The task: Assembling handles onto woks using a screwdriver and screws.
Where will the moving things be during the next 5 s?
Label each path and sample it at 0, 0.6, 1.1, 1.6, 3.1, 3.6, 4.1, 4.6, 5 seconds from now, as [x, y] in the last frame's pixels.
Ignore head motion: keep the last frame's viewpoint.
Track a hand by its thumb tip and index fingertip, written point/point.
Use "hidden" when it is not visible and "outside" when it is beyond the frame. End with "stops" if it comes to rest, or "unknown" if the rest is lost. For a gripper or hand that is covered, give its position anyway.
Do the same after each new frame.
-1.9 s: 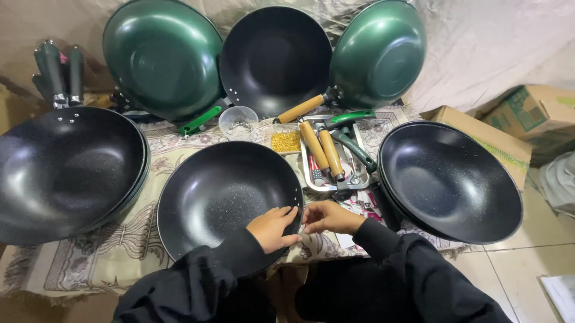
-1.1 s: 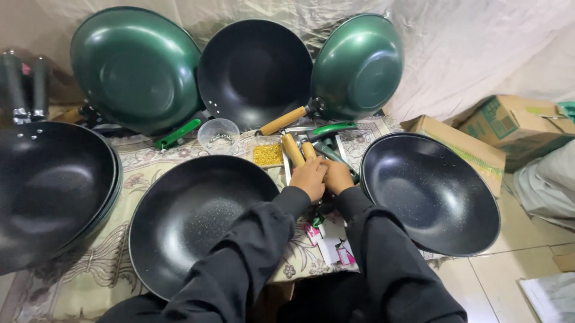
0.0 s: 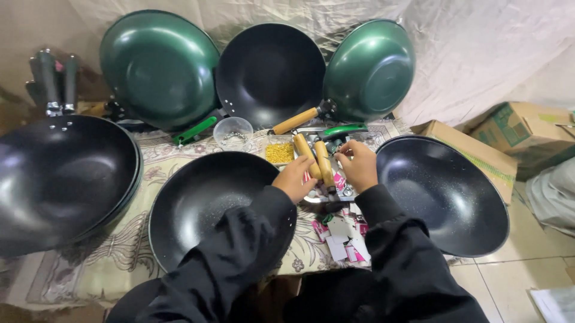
handleless wok, black inside and green outside: [222, 216] [222, 216] [222, 216] [222, 216] [222, 216] [222, 216] [222, 216] [223, 223] [214, 225]
shiny metal handle bracket: hidden [278, 205] [280, 207] [286, 211] [275, 217] [273, 216] [279, 211] [289, 201] [289, 195]
left hand: [314, 184]/[313, 161] [270, 218]/[270, 204] [267, 214]/[270, 209] [271, 219]/[274, 211] [270, 226]/[269, 213] [269, 223]/[267, 212] [266, 219]/[269, 206] [291, 258]/[286, 231] [267, 255]/[269, 242]
right hand: [336, 157]/[342, 154] [280, 191]/[289, 192] [284, 211]/[291, 194] [281, 220]/[279, 201] [272, 220]/[273, 216] [271, 218]/[273, 215] [275, 215]/[277, 209] [285, 205]/[287, 200] [290, 200]/[287, 195]

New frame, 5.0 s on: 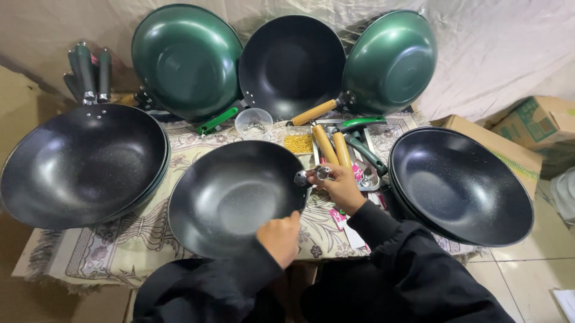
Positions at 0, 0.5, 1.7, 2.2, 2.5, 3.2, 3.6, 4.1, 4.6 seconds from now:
handleless wok, black inside and green outside: [239, 202] [264, 198] [258, 207] [261, 203] [261, 203] [252, 212] [251, 210] [247, 206] [247, 204]
shiny metal handle bracket: [311, 176] [313, 174] [290, 178] [289, 177] [290, 178] [281, 188] [282, 192] [278, 202] [269, 200]
left hand: [288, 232]/[291, 221] [263, 185]/[251, 190] [261, 184]/[253, 195] [262, 183]/[253, 194] [257, 183]/[250, 197] [251, 195]/[243, 205] [253, 199]/[245, 208] [267, 210]/[252, 212] [257, 208]/[246, 212]
right hand: [312, 181]/[309, 176] [298, 179]/[301, 169] [289, 174]/[292, 177] [288, 173]/[287, 177] [286, 177]/[289, 175] [275, 186]/[279, 185] [280, 189]/[281, 192] [281, 196]/[274, 192] [279, 195]/[276, 184]

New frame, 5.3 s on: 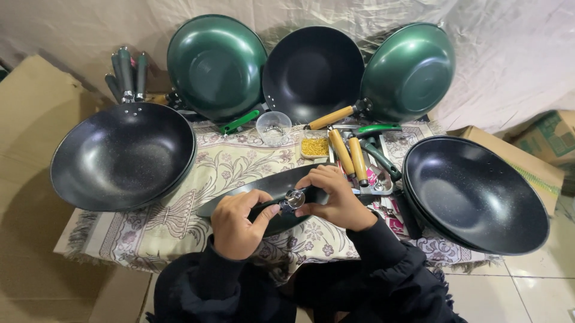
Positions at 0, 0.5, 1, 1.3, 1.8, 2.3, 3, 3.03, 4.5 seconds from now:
left hand: [278, 204]/[269, 208] [279, 206]/[270, 207] [278, 211]/[269, 209] [278, 211]/[271, 208] [275, 210]/[269, 209] [274, 212]/[269, 210] [277, 213]/[270, 210] [277, 213]/[270, 210] [281, 222]/[273, 212]

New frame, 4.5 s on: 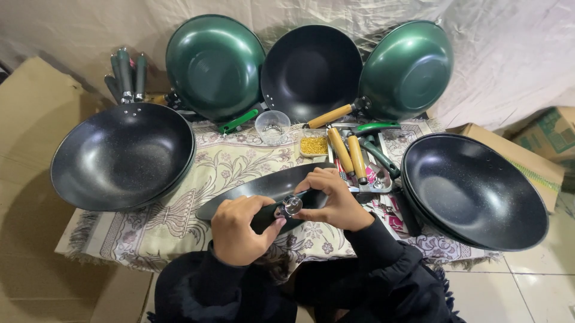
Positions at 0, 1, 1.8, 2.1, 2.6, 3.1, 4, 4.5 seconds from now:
handleless wok, black inside and green outside: [268, 195] [263, 198] [247, 174] [243, 160] [240, 155] [242, 160] [241, 166] [243, 169]
shiny metal handle bracket: [289, 207] [283, 216] [228, 162] [225, 143] [222, 149] [232, 155] [239, 160] [242, 161]
clear plastic cup of screws: [272, 127] [272, 127] [272, 127] [272, 127] [272, 114] [274, 156] hidden hidden
left hand: [280, 220]/[272, 210] [276, 227]/[270, 222] [235, 178]/[223, 180] [230, 162]/[215, 160] [225, 167]/[215, 164] [232, 171]/[222, 170] [236, 176]/[225, 170] [238, 177]/[227, 171]
right hand: [296, 219]/[296, 199] [288, 225]/[289, 205] [306, 167]/[310, 157] [290, 166]/[289, 158] [281, 150]/[277, 145] [293, 185]/[301, 188] [291, 162]/[293, 164] [291, 165]/[292, 166]

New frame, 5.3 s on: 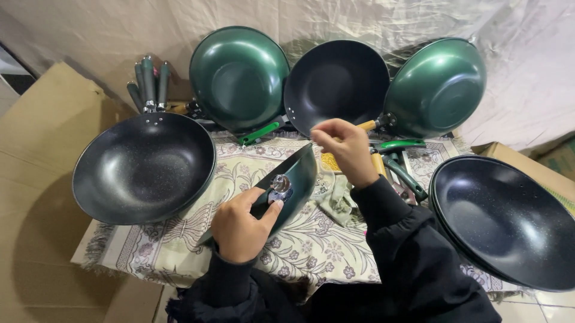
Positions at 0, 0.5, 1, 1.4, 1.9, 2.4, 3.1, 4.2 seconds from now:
handleless wok, black inside and green outside: [279, 193] [276, 198] [273, 199] [273, 199] [273, 199] [271, 198] [271, 199] [267, 192]
shiny metal handle bracket: [280, 188] [280, 189] [280, 191] [280, 190] [279, 191] [277, 189] [277, 189] [285, 198]
left hand: [274, 205]/[264, 196] [276, 208]/[264, 196] [275, 208]/[265, 204] [275, 207]/[265, 203] [275, 208]/[265, 201] [273, 207]/[264, 200] [273, 207]/[262, 198] [282, 214]/[271, 220]
right hand: [316, 136]/[314, 133] [278, 179]/[278, 180] [278, 188]/[276, 196] [280, 185]/[277, 194] [281, 185]/[280, 193] [278, 186]/[276, 194] [281, 178]/[278, 186] [299, 192]/[280, 191]

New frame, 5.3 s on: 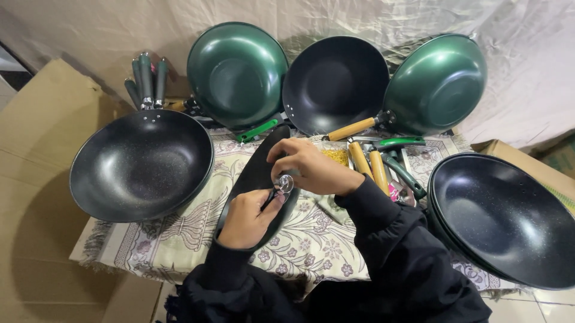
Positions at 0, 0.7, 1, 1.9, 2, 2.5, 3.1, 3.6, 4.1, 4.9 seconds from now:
right hand: [284, 182]/[275, 181] [314, 176]/[311, 175] [312, 175]/[313, 176] [310, 185]/[313, 179] [311, 183]/[315, 178] [307, 178]/[310, 174] [293, 191]/[300, 189] [284, 196]/[288, 195] [289, 195]/[289, 196] [289, 195]/[292, 194]

